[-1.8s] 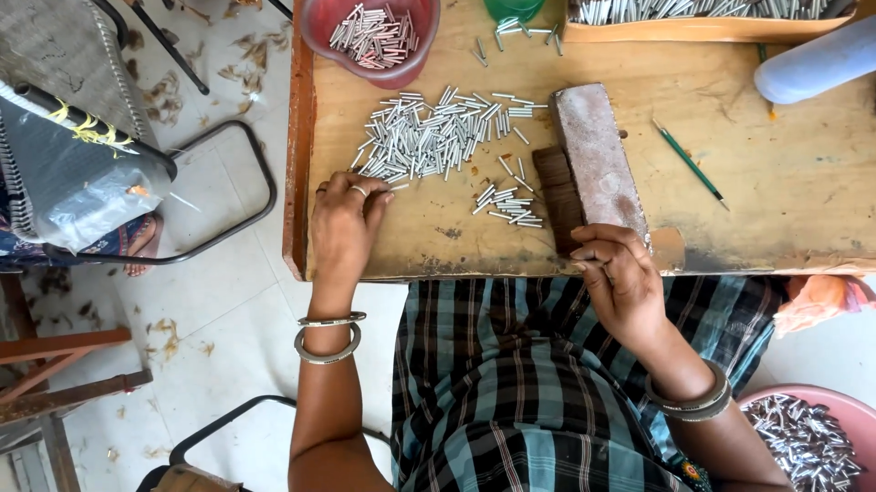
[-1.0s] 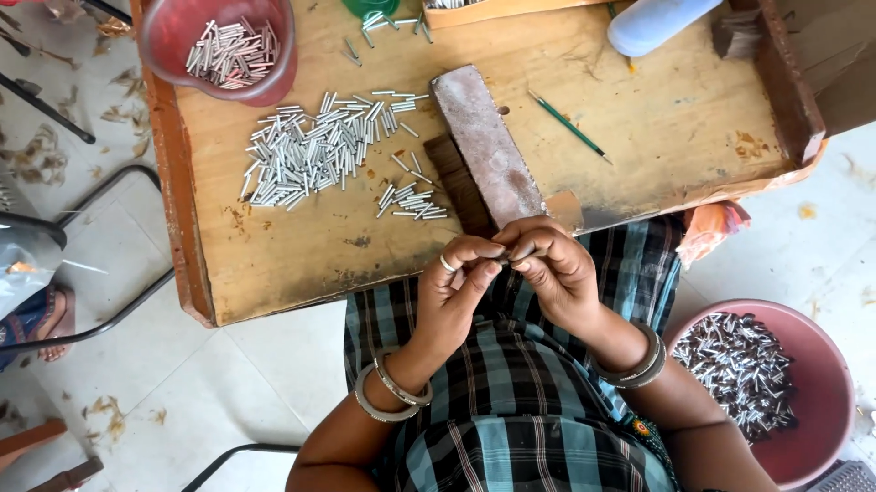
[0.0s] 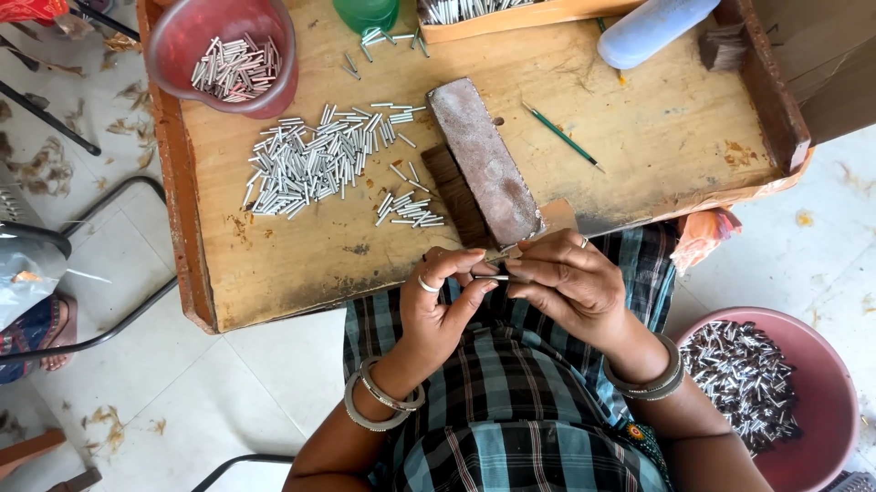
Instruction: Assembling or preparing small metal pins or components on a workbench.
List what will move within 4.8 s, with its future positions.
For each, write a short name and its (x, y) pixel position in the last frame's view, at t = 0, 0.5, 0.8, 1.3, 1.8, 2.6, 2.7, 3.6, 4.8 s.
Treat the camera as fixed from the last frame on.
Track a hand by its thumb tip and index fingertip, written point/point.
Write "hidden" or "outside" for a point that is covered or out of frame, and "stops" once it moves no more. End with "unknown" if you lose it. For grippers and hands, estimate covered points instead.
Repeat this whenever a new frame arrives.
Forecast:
small silver metal tube: (491, 277) (503, 264) (482, 257) hidden hidden hidden hidden hidden hidden
tuft of brown bristles: (516, 279) (515, 265) (495, 256) hidden hidden hidden hidden hidden hidden
tuft of brown bristles: hidden hidden hidden hidden hidden hidden hidden (498, 263) (490, 236)
left hand: (493, 283)/(481, 256) (489, 272)/(479, 242) (467, 264)/(459, 234) (442, 232)/(435, 208) (415, 218)/(399, 180) (408, 242)/(378, 188) (450, 244)/(418, 194) (496, 274)/(504, 244) (313, 210)/(304, 206)
right hand: (508, 299)/(513, 264) (516, 264)/(513, 248) (496, 255)/(491, 241) (463, 191)/(457, 149) (450, 209)/(440, 157) (484, 227)/(489, 221) (482, 225)/(477, 204) (508, 271)/(500, 261) (488, 241)/(485, 231)

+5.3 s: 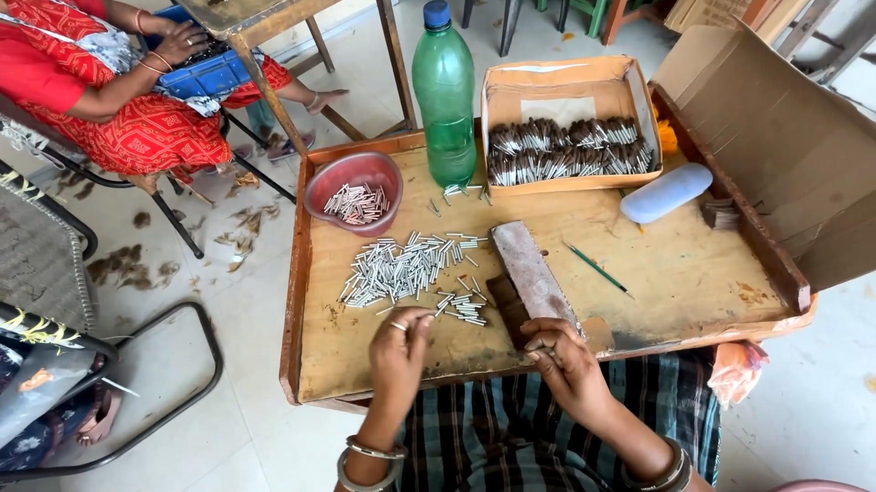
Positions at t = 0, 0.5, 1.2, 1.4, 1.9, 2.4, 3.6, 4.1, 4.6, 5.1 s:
small silver metal tube: (430, 316) (528, 369) (528, 378) (523, 379) (531, 389) (533, 387) hidden hidden hidden hidden
tuft of brown bristles: (537, 351) (542, 366) (540, 382) (542, 383) (551, 393) (550, 392) hidden hidden hidden hidden
tuft of brown bristles: hidden hidden hidden hidden hidden hidden hidden (541, 381) (517, 361) (529, 372)
left hand: (427, 320)/(431, 316) (524, 378)/(527, 365) (519, 379)/(519, 367) (522, 384)/(517, 367) (527, 394)/(518, 369) (530, 394)/(521, 367) (512, 360)/(508, 308) (533, 386)/(537, 347) (515, 370)/(522, 369) (396, 321)/(380, 308)
right hand: (533, 354)/(533, 347) (545, 370)/(544, 369) (543, 387)/(539, 374) (545, 399)/(543, 375) (550, 402)/(549, 383) (548, 395)/(548, 383) (522, 364)/(514, 337) (551, 388)/(546, 375) (521, 394)/(524, 368) (523, 369)/(525, 364)

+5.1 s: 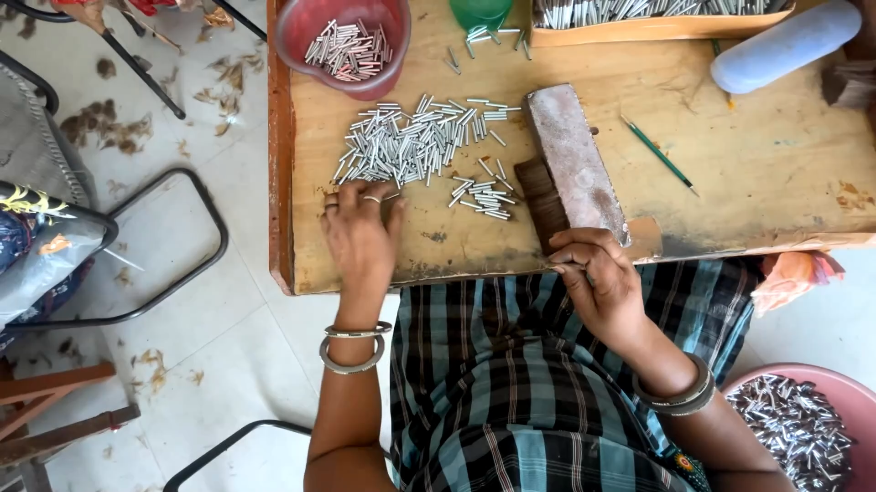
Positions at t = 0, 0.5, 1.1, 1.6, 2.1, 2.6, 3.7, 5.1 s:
small silver metal tube: (391, 197) (565, 265) (584, 281) (583, 285) (586, 283) hidden hidden hidden
tuft of brown bristles: (563, 265) (572, 270) (583, 286) (596, 295) (596, 292) hidden hidden hidden
left hand: (409, 198)/(390, 181) (555, 276)/(562, 267) (565, 285)/(562, 272) (566, 293)/(560, 264) (567, 291)/(561, 257) (514, 245)/(507, 190) (564, 268)/(568, 204) (385, 187)/(377, 182)
right hand: (555, 261)/(560, 255) (577, 274)/(577, 271) (585, 295)/(588, 280) (588, 312)/(594, 284) (585, 298)/(593, 278) (559, 248)/(560, 232) (588, 263)/(592, 251) (571, 258)/(576, 251)

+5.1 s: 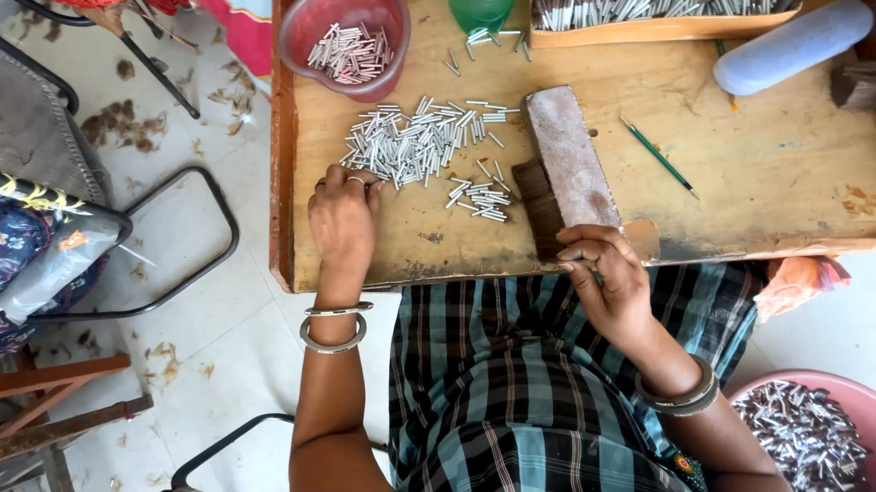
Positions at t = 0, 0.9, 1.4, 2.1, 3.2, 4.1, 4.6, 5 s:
tuft of brown bristles: (569, 261) (575, 275) (585, 292) (593, 294) hidden hidden hidden hidden
tuft of brown bristles: hidden hidden hidden hidden hidden (568, 279) (558, 268) (544, 270)
left hand: (381, 189)/(373, 185) (552, 279)/(557, 264) (563, 289)/(561, 268) (565, 293)/(557, 266) (520, 252)/(500, 197) (558, 287)/(564, 227) (543, 261)/(552, 261) (530, 272)/(531, 262)
right hand: (564, 259)/(568, 253) (579, 285)/(582, 276) (578, 307)/(586, 280) (585, 303)/(591, 285) (549, 240)/(548, 216) (583, 282)/(579, 270) (550, 303)/(561, 261) (548, 273)/(551, 265)

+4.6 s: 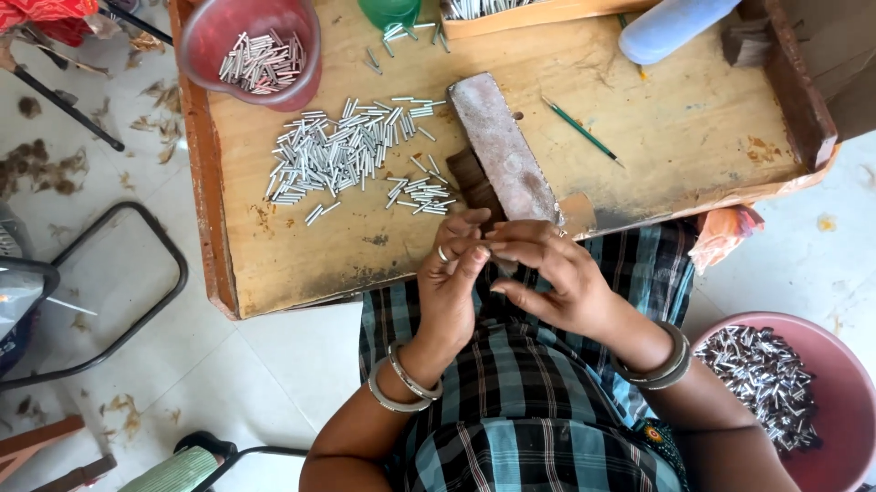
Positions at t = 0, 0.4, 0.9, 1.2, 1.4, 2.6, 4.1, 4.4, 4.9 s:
small silver metal tube: (330, 208) (330, 208) (399, 233) (490, 261) (493, 261) (510, 284) hidden hidden hidden
tuft of brown bristles: (497, 257) (487, 259) (498, 255) (507, 261) (507, 260) (530, 285) hidden hidden hidden
left hand: (482, 252)/(491, 250) (474, 264)/(474, 253) (402, 236)/(397, 233) (492, 272)/(495, 257) (492, 274)/(495, 259) (503, 287)/(495, 263) (479, 253)/(473, 198) (484, 247)/(471, 185) (506, 289)/(515, 264)
right hand: (495, 292)/(497, 249) (490, 262)/(490, 254) (495, 258)/(499, 250) (514, 264)/(515, 261) (513, 267)/(518, 262) (526, 301)/(528, 274) (494, 248)/(477, 209) (495, 245)/(487, 223) (519, 287)/(513, 276)

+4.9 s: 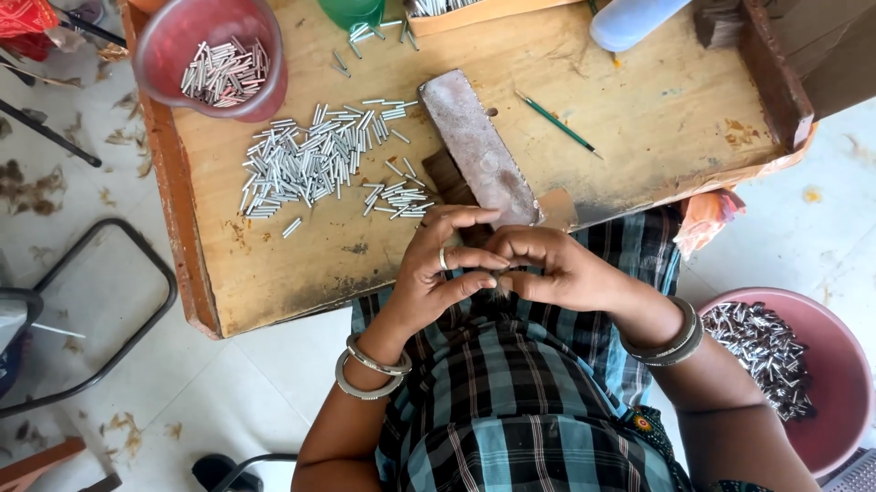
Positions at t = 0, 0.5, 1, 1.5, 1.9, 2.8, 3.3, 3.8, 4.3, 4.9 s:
small silver metal tube: (292, 227) (292, 227) (296, 233) (459, 258) (487, 265) (485, 277) (496, 280) (492, 274) (456, 256) (482, 260)
tuft of brown bristles: (502, 280) (468, 259) (488, 260) (487, 254) (501, 262) (507, 277) (517, 274) (507, 270) (479, 248) (502, 245)
left hand: (494, 287)/(502, 262) (460, 260)/(472, 260) (307, 228)/(299, 225) (452, 263)/(459, 254) (484, 275)/(486, 260) (492, 281)/(479, 258) (494, 284)/(476, 268) (489, 276)/(476, 265) (453, 259)/(434, 234) (483, 253)/(469, 225)
right hand: (509, 284)/(502, 273) (471, 278)/(471, 259) (485, 260)/(488, 253) (491, 260)/(492, 257) (503, 267)/(507, 263) (507, 290)/(505, 272) (514, 290)/(515, 249) (510, 283)/(508, 273) (482, 258)/(480, 228) (509, 249)/(500, 235)

